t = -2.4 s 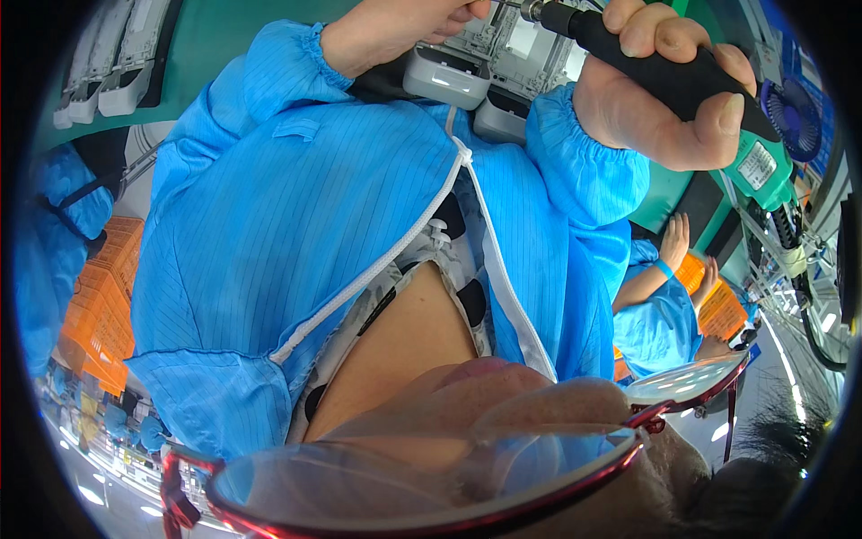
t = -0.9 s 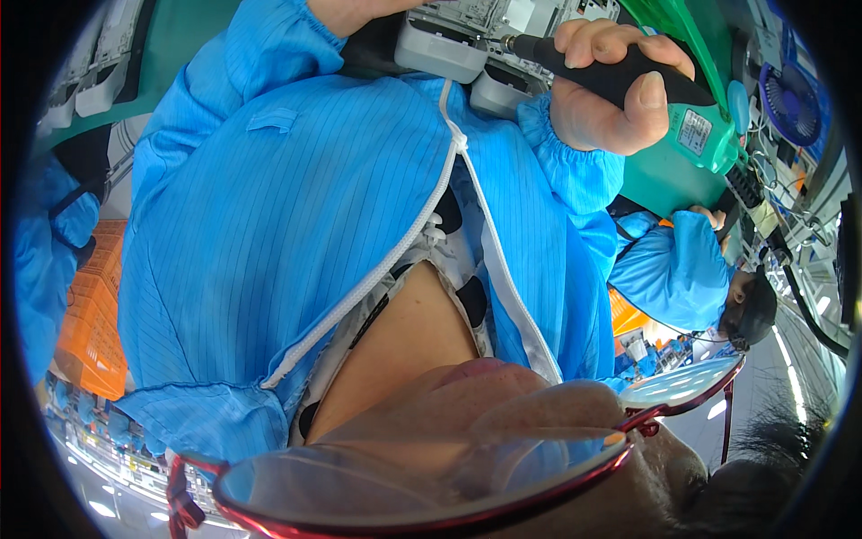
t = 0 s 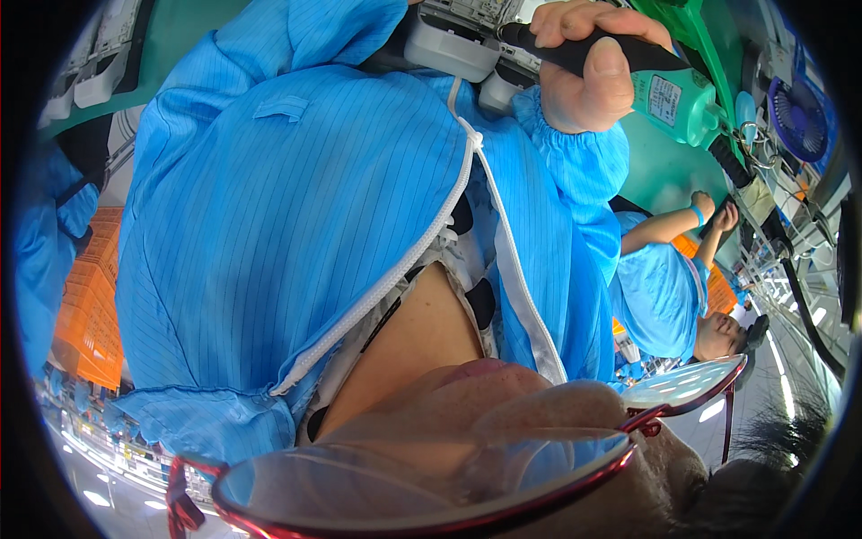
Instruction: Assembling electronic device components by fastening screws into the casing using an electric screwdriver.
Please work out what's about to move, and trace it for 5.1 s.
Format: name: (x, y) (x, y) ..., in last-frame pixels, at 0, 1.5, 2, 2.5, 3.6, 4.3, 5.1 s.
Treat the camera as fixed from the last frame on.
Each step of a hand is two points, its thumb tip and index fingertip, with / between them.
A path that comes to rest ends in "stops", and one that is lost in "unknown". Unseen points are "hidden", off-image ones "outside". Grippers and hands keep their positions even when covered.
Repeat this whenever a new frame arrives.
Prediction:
black and green electric screwdriver: (630, 70) (731, 73) stops

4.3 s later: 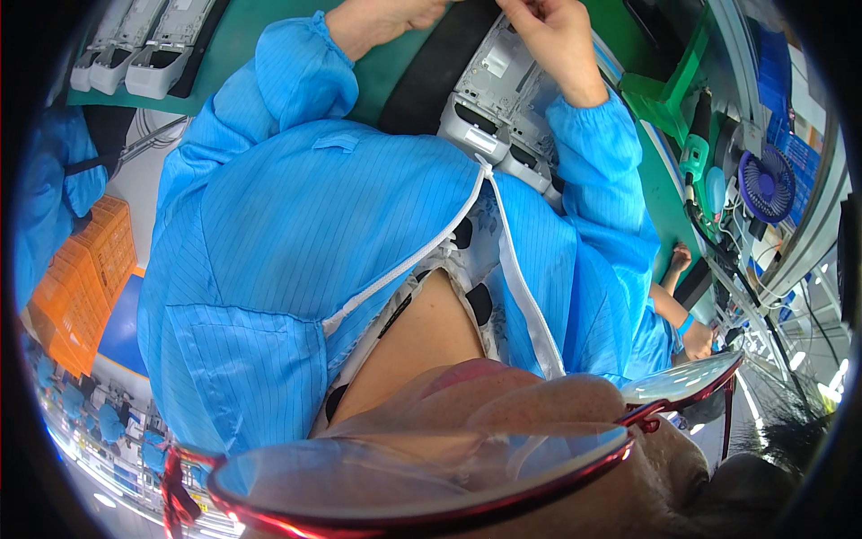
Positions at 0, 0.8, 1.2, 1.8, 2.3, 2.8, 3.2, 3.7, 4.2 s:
left hand: outside (530, 35)/(529, 55) outside/(456, 16) (460, 9)/(458, 29) (456, 7)/(452, 27) (451, 21)/(446, 39) (438, 16)/(435, 34) (439, 8)/(438, 26) (443, 9)/(443, 28)
right hand: (496, 2)/outside (592, 146)/(593, 141) (581, 147)/(583, 143) (579, 146)/(578, 145) (576, 155)/(573, 142) (509, 18)/(506, 7) outside (538, 57)/(540, 54) (538, 108)/(539, 102)

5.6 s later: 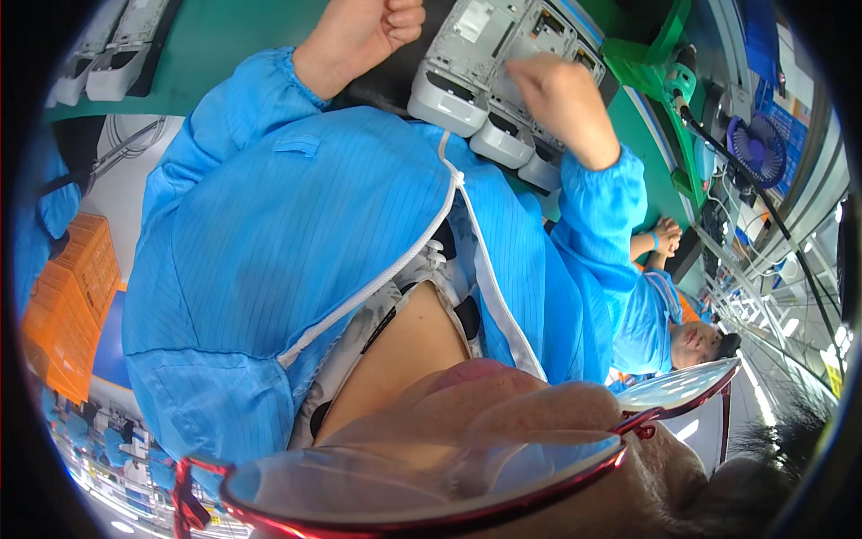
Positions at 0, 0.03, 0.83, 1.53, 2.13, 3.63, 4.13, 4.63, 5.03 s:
black tray with three white casings: (505, 74) (505, 74) (505, 74) (505, 74) (505, 74) (557, 83) (594, 108) (656, 206) (656, 206)
left hand: outside outside outside outside outside outside outside (177, 38)/(171, 84) (123, 120)/(134, 149)
right hand: (518, 67)/(506, 57) (511, 53)/(500, 43) outside (478, 41)/(479, 37) (468, 30)/(472, 27) (411, 59)/(440, 32) (530, 91)/(550, 86) outside outside

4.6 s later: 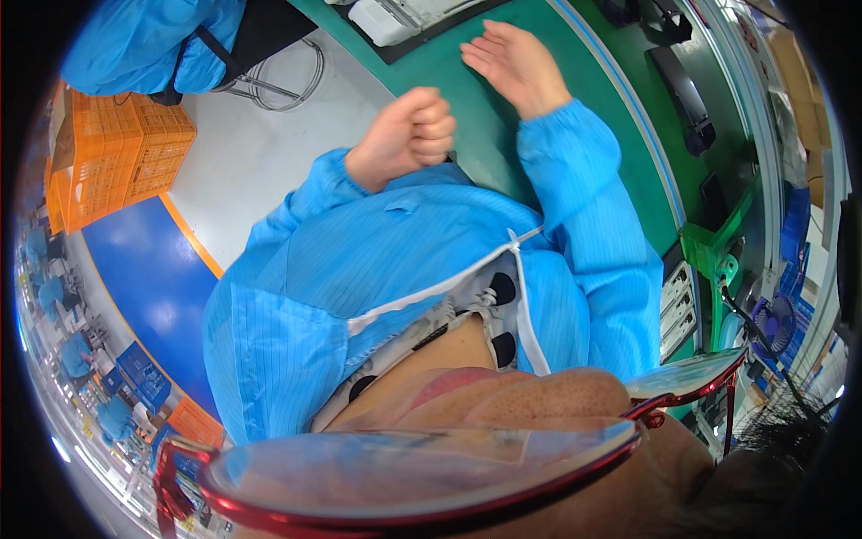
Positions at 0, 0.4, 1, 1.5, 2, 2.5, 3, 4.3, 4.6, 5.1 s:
black and green electric screwdriver: (727, 265) (727, 265) (727, 265) (735, 280) (742, 295) (748, 310) (759, 284) (752, 273) (751, 274) (743, 289)
black tray with three white casings: (411, 13) (393, 5) (552, 134) (615, 224) (646, 246) stops
left hand: (433, 92)/(406, 124) (326, 103)/(318, 137) (356, 76)/(360, 73) (589, 80)/(596, 92) (642, 164)/(637, 169) (642, 192)/(640, 204) (644, 193)/(637, 209) (632, 194)/(624, 214) (635, 192)/(625, 212) (641, 197)/(635, 218)
right hand: (484, 25)/(477, 35) (452, 10)/(449, 15) (620, 197)/(609, 198) (644, 287)/(643, 286) (734, 235)/(754, 251) (758, 327)/(751, 309) (762, 304)/(758, 262) (755, 331)/(754, 258) (748, 337)/(755, 261) (740, 351)/(754, 274)

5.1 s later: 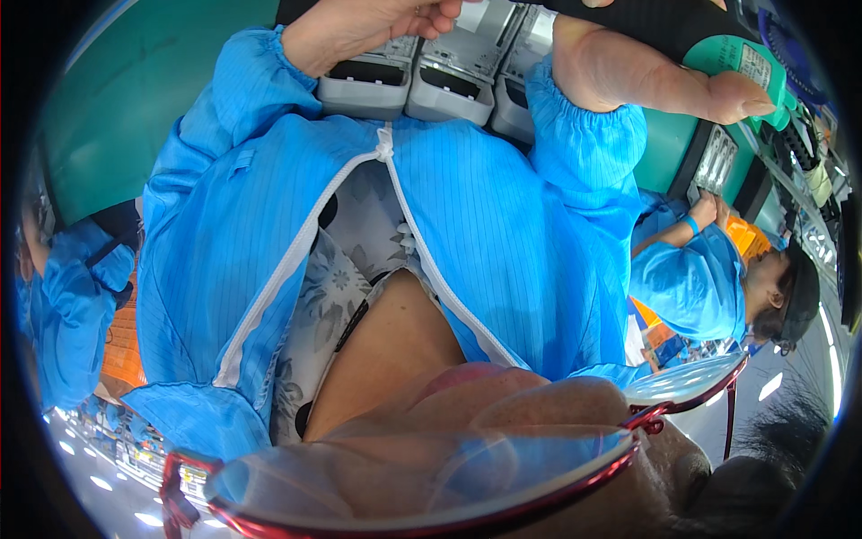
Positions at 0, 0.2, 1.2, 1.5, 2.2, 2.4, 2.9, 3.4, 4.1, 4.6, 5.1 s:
black and green electric screwdriver: (673, 30) (690, 87) (672, 139) (681, 143) (704, 159) (731, 118) (713, 33) (699, 31) (676, 9) (723, 59) (717, 59)
left hand: outside/(467, 1) outside outside outside outside outside outside/(484, 1) outside/(489, 6) outside stops
right hand: (767, 135)/outside (757, 192)/(729, 55) (711, 209)/(690, 110) (715, 216)/(697, 114) (709, 204)/(711, 113) (782, 208)/(776, 95) unknown

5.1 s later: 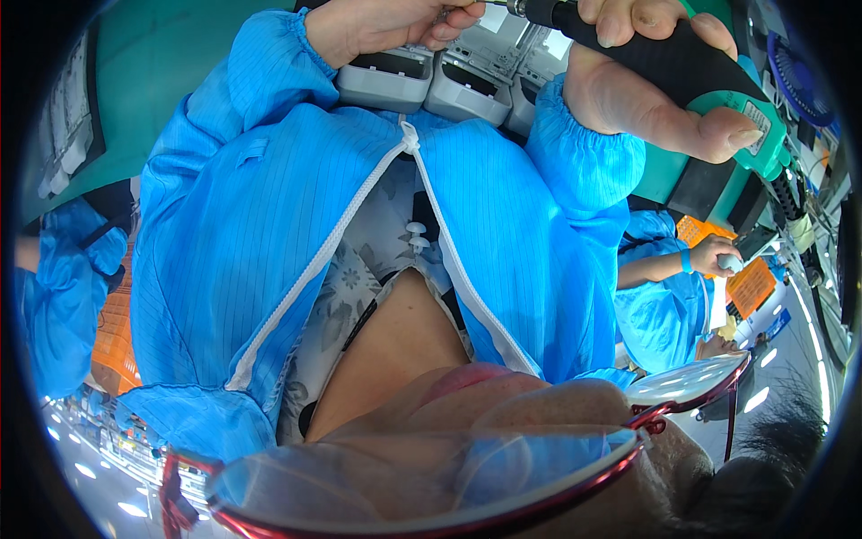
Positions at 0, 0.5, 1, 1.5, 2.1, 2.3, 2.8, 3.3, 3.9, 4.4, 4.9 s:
black and green electric screwdriver: (673, 65) (680, 68) (651, 156) (629, 145) (603, 82) (609, 108) (675, 56) (689, 28) (684, 15) (674, 16) (613, 68)
left hand: outside/(464, 17) outside/(464, 16) outside outside outside outside outside outside outside outside/(436, 0) outside
right hand: (757, 161)/(716, 20) (759, 166)/(728, 34) (709, 224)/(691, 119) (678, 194)/(649, 100) (643, 123)/(605, 52) (634, 154)/(613, 59) (756, 147)/(721, 26) (802, 124)/outside (795, 112)/outside (780, 111)/outside (696, 148)/(624, 18)

